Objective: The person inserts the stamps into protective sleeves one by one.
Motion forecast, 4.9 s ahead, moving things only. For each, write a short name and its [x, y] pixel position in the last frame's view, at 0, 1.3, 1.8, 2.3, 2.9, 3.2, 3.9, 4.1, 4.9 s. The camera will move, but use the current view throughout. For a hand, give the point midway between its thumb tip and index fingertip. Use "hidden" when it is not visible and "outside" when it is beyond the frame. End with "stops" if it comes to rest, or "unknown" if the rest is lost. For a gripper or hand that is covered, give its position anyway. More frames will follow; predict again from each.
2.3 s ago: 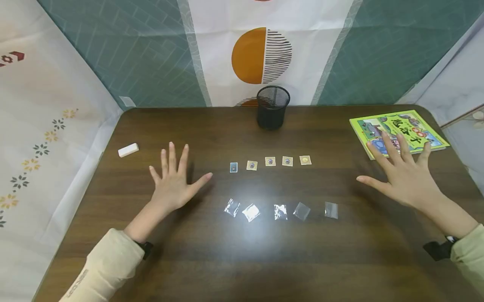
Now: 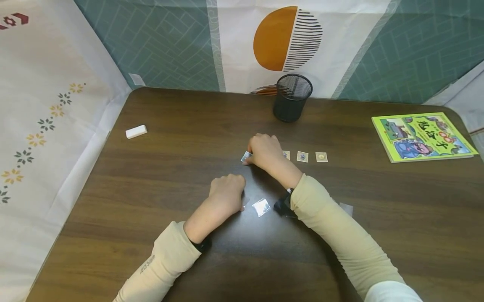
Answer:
blue postage stamp: [246, 157] [252, 156] [264, 145] [266, 148] [258, 156] stops
clear plastic stamp sleeve: [244, 203] [246, 167] [248, 161] [253, 163] [252, 163] [252, 163] [251, 158] stops
left hand: [239, 203] [242, 170] [247, 163] [253, 168] [252, 167] [252, 167] [250, 161] stops
right hand: [244, 159] [252, 155] [265, 144] [270, 148] [264, 156] stops

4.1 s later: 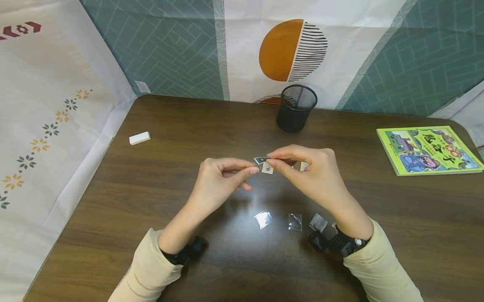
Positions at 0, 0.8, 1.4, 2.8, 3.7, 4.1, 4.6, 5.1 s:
blue postage stamp: [261, 160] [263, 163] [264, 159] [267, 171] [260, 166] [261, 171] [260, 175] [256, 182]
clear plastic stamp sleeve: [255, 168] [257, 167] [257, 164] [262, 173] [258, 167] [260, 171] [259, 175] [256, 182]
left hand: [254, 170] [255, 170] [255, 167] [261, 177] [257, 168] [259, 170] [259, 173] [253, 179]
right hand: [268, 163] [269, 164] [271, 161] [268, 174] [264, 173] [264, 176] [265, 177] [275, 173]

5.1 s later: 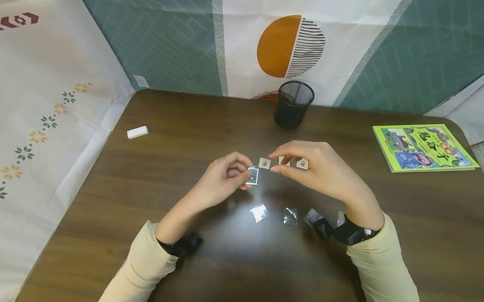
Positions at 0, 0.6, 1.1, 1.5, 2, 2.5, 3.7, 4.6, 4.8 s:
blue postage stamp: [253, 176] [239, 188] [239, 173] [236, 169] [236, 170] [240, 171] stops
clear plastic stamp sleeve: [252, 176] [239, 188] [238, 173] [236, 169] [236, 170] [239, 171] stops
beige postage stamp: [264, 164] [264, 164] [264, 164] [264, 164] [264, 164] [264, 164] [265, 165] [303, 139] [297, 138]
clear plastic stamp sleeve: [259, 212] [259, 212] [259, 212] [259, 212] [259, 212] [259, 212] [264, 216] [278, 164] [278, 165]
left hand: [249, 173] [234, 187] [231, 174] [229, 170] [229, 174] [265, 212] [260, 215] [276, 168] [275, 170]
right hand: [271, 168] [275, 165] [275, 168] [276, 168] [278, 166] [282, 159] [264, 165] [303, 140] [299, 140]

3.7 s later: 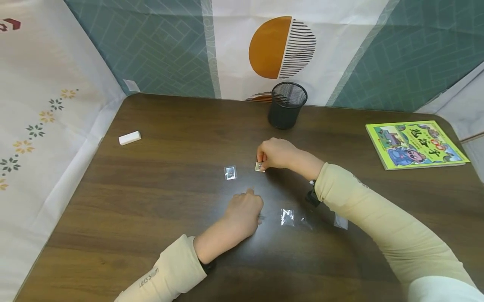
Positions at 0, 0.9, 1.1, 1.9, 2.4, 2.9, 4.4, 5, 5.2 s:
beige postage stamp: [260, 167] [296, 141] [290, 140] [277, 162] [275, 164] [279, 169] [280, 173] stops
clear plastic stamp sleeve: [260, 219] [272, 167] [272, 168] [269, 169] [268, 168] [270, 171] [270, 174] [271, 179] [272, 179]
left hand: [256, 218] [271, 171] [270, 172] [269, 173] [268, 172] [271, 175] [270, 178] [272, 183] [273, 183]
right hand: [259, 167] [296, 142] [292, 142] [284, 161] [281, 164] [283, 168] stops

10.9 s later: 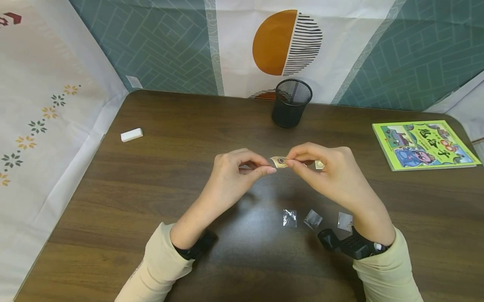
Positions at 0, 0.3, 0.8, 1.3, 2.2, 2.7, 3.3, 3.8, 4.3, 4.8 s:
beige postage stamp: [280, 162] [280, 162] [281, 163] [280, 164] [270, 159] [266, 160] [260, 162] [262, 160] [266, 165] [269, 163]
clear plastic stamp sleeve: [271, 164] [271, 165] [271, 165] [271, 165] [267, 160] [265, 161] [260, 162] [262, 161] [266, 165] [268, 163]
right hand: [287, 164] [286, 165] [287, 166] [287, 166] [283, 159] [278, 164] [274, 172] stops

